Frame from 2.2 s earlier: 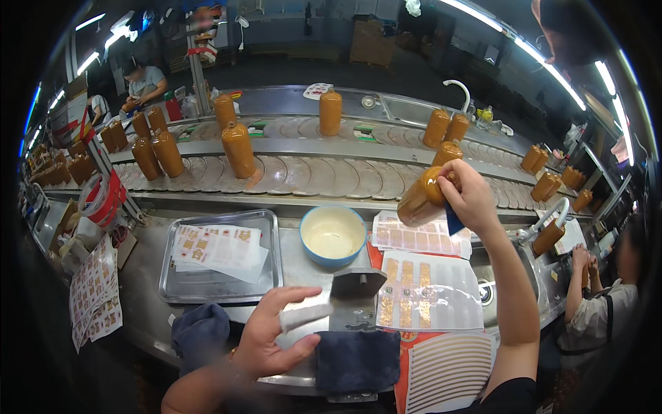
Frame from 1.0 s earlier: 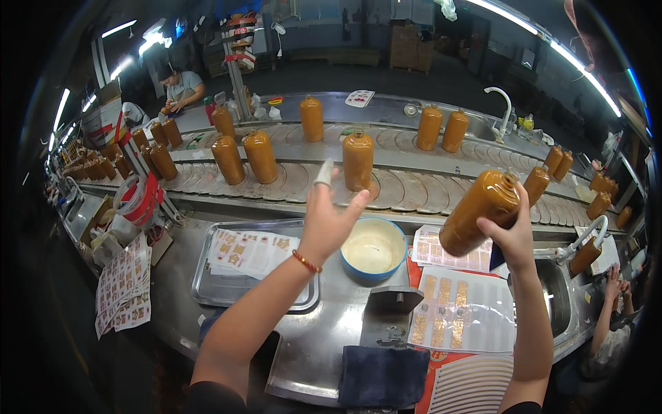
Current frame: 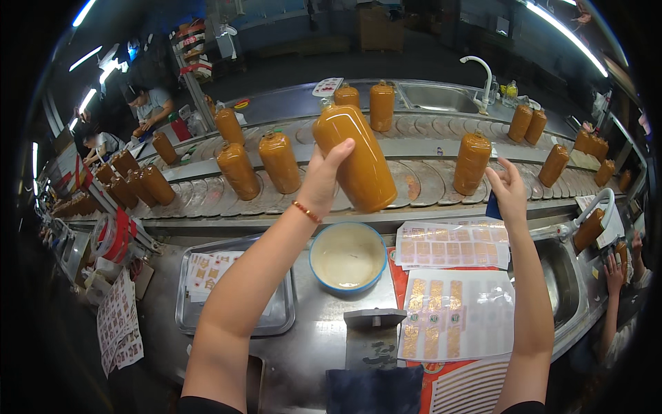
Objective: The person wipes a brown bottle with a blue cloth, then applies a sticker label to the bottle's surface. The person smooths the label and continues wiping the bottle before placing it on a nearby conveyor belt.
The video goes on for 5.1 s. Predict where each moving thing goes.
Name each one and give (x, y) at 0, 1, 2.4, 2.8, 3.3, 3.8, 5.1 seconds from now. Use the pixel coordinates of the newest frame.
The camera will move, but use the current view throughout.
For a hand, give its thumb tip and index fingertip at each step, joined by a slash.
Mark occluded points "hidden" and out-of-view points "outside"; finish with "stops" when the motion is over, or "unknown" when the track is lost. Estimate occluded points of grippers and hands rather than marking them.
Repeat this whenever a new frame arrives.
brown glazed bottle: (356, 157) (365, 405) (379, 375) (372, 375) stops
blue plastic squeegee card: (494, 206) outside hidden outside outside outside outside
left hand: (346, 139)/(349, 133) outside/(334, 393) outside/(389, 409) outside outside outside outside
right hand: (485, 173)/(494, 160) outside outside outside outside outside outside

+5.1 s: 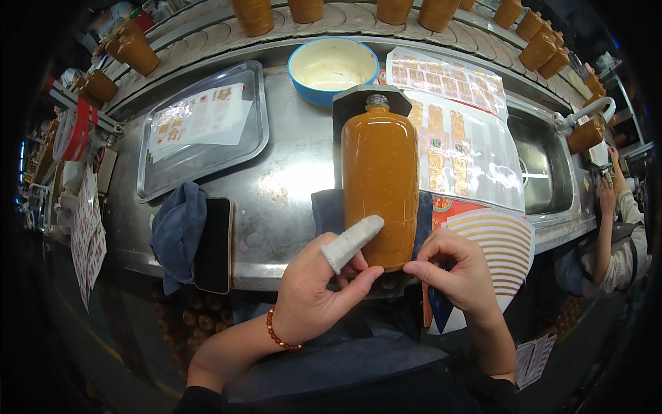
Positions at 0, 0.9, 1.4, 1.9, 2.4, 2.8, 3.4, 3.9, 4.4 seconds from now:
blue plastic squeegee card: (441, 306) (449, 308) (449, 306) (444, 307) (423, 328) (422, 319) (440, 293) stops
thin gold decal strip: (393, 270) (399, 268) (399, 267) (391, 270) (367, 280) (368, 277) (401, 260) (394, 263) (392, 261)
left hand: (372, 275)/(370, 224) (369, 275)/(366, 222) (369, 272)/(367, 223) (359, 273)/(351, 221) (332, 277)/(306, 216) (335, 276)/(308, 217) (364, 278)/(365, 272) (392, 261)/(371, 197) (385, 263)/(356, 192)
right hand: (406, 271)/(420, 270) (422, 270)/(433, 270) (423, 269)/(432, 269) (419, 272)/(428, 271) (402, 288)/(413, 287) (400, 280)/(410, 281) (412, 256)/(422, 258) stops

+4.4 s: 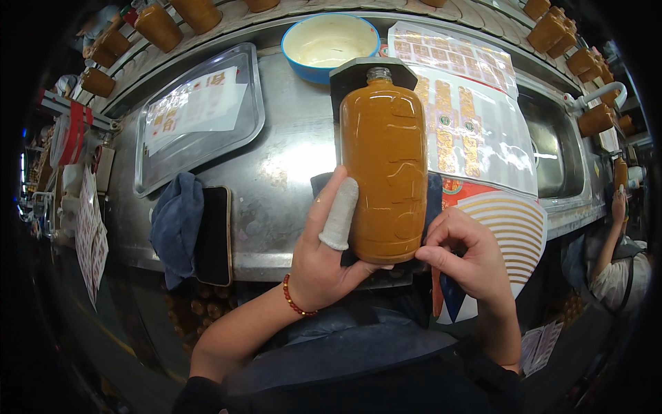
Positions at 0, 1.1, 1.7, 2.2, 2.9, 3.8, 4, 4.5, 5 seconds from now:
brown glazed bottle: (384, 172) (388, 163) (391, 164) (390, 161) (388, 158) (389, 160) stops
blue plastic squeegee card: (452, 294) (463, 282) (482, 283) (481, 275) (472, 270) (469, 276) (468, 273) (483, 277) (480, 279)
thin gold decal strip: (398, 258) (420, 250) (420, 252) (420, 247) (415, 244) (407, 247) (411, 246) (423, 245) (419, 247)
left hand: (390, 261)/(353, 180) (388, 266)/(398, 254) (408, 243)/(404, 185) (402, 240)/(390, 179) (384, 259)/(387, 240) (406, 256)/(372, 163) (389, 261)/(386, 222) (418, 239)/(427, 195) (410, 247)/(387, 166)
right hand: (416, 256)/(431, 255) (424, 246)/(437, 244) (442, 253)/(451, 246) (442, 248)/(449, 243) (428, 241)/(436, 237) (430, 244)/(437, 241) (426, 240)/(436, 238) (444, 244)/(453, 242) (445, 242)/(451, 242)

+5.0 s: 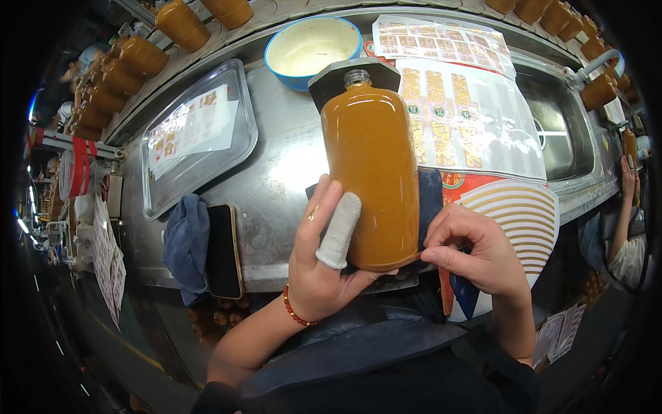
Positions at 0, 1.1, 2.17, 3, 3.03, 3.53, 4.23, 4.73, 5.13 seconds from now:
brown glazed bottle: (370, 176) (376, 172) (372, 184) (368, 185) (366, 184) (360, 182) (359, 188) (358, 190) (351, 193)
blue plastic squeegee card: (465, 293) (471, 295) (454, 306) (446, 255) (443, 257) (424, 275) (433, 282) (425, 287) (417, 287)
thin gold decal strip: (399, 263) (409, 263) (400, 271) (381, 273) (379, 272) (374, 269) (373, 273) (377, 275) (368, 281)
left hand: (392, 263)/(350, 192) (411, 254)/(399, 199) (382, 270)/(329, 192) (375, 271)/(344, 200) (374, 271)/(344, 201) (368, 265)/(342, 203) (368, 272)/(336, 208) (378, 284)/(347, 214) (367, 289)/(339, 220)
right hand: (426, 257)/(433, 256) (427, 258)/(438, 256) (412, 265)/(428, 258) (447, 247)/(444, 219) (443, 255)/(445, 220) (421, 280)/(432, 244) (429, 285)/(440, 253) (422, 290)/(433, 255) (418, 280)/(421, 255)

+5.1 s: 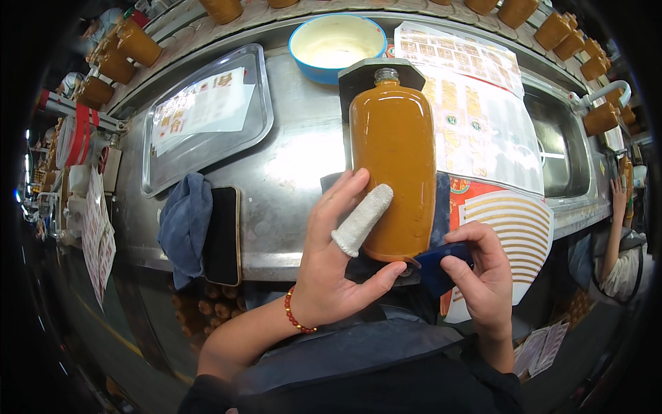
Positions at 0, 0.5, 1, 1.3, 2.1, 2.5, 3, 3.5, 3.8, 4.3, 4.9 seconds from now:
brown glazed bottle: (393, 170) (370, 175) (355, 178) (358, 175) (382, 170) (407, 163) (417, 161) (409, 161) (398, 164) (395, 167) (402, 163)
blue plastic squeegee card: (443, 268) (398, 303) (379, 309) (388, 302) (427, 290) (452, 282) (461, 280) (456, 280) (449, 282) (482, 216) (482, 169)
thin gold decal strip: (399, 259) (376, 264) (359, 266) (367, 262) (388, 254) (415, 248) (435, 246) (424, 248) (418, 249) (408, 256) hidden
left hand: (398, 267)/(381, 194) (363, 262)/(358, 204) (345, 263)/(344, 216) (348, 260)/(345, 214) (383, 253)/(378, 195) (408, 259)/(387, 174) (415, 248)/(383, 169) (409, 259)/(422, 247) (388, 270)/(401, 256) (366, 278)/(376, 260) (373, 276)/(385, 263)
right hand: (444, 261)/(448, 237) (384, 277)/(395, 269) (376, 274)/(382, 270) (384, 265)/(391, 263) (422, 252)/(429, 248) (440, 241)/(446, 237) (447, 240)/(455, 236) (443, 239)/(451, 236) (434, 240)/(442, 237) (451, 173)/(438, 162) (423, 131)/(403, 116)

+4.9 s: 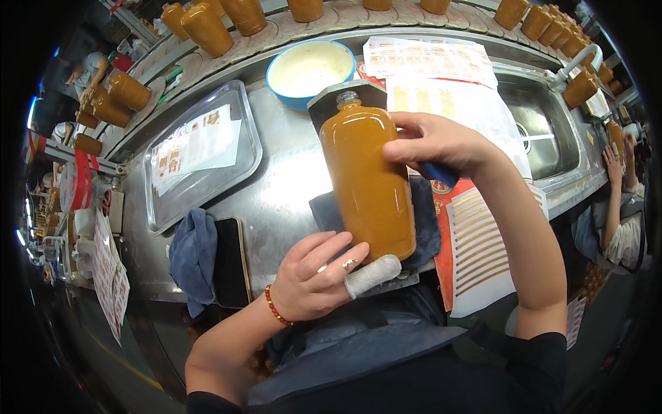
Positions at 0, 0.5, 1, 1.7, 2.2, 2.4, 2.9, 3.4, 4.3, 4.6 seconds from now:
brown glazed bottle: (368, 181) (396, 178) (404, 173) (388, 169) (395, 161) (383, 164) (377, 166) (357, 173) (349, 182) (351, 181)
blue plastic squeegee card: (441, 173) (464, 166) (466, 180) (460, 237) (448, 239) (447, 234) (443, 238) (395, 240) (403, 255) (406, 243)
thin gold decal strip: hidden hidden hidden (407, 244) (415, 235) (404, 238) (400, 235) (366, 244) (361, 257) (362, 257)
left hand: (361, 281)/(366, 267) (386, 281)/(395, 269) (431, 255)/(451, 216) (408, 255)/(364, 160) (418, 227)/(389, 142) (406, 241)/(365, 149) (401, 227)/(380, 158) (375, 228)/(346, 164) (367, 252)/(317, 178) (366, 254)/(318, 181)
right hand: (375, 154)/(368, 139) (410, 143)/(392, 130) (441, 123)/(426, 125) (449, 241)/(454, 220) (440, 242)/(445, 221) (437, 235)/(442, 220) (431, 239)/(437, 224) (407, 268)/(388, 261) (412, 276)/(392, 262) (410, 274)/(391, 262)

